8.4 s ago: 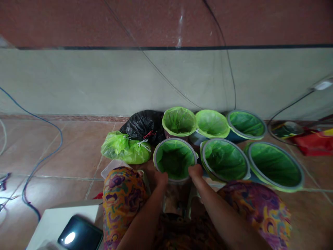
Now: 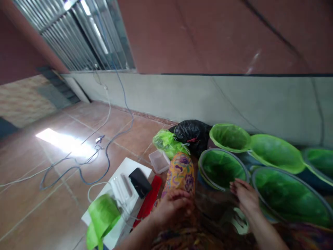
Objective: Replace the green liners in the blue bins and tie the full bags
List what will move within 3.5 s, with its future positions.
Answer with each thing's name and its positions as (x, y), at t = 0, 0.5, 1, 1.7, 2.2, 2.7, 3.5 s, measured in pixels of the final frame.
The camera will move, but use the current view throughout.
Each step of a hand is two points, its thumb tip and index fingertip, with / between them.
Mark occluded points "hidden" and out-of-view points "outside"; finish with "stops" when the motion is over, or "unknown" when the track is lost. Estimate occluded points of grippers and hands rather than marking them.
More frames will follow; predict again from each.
black smartphone: (140, 182) (140, 182) (139, 186) (138, 186) (154, 180) (179, 180) (181, 179)
left hand: (191, 202)/(190, 199) (147, 211)/(145, 207) (144, 202)/(144, 196) (138, 201)/(137, 195) (150, 205)/(152, 190) (173, 206)/(173, 188) (172, 196)/(178, 191)
right hand: (232, 180)/(234, 179) (158, 181)/(156, 177) (143, 189)/(146, 193) (145, 185)/(144, 191) (160, 174)/(156, 175) (187, 175)/(182, 175) (190, 176)/(184, 174)

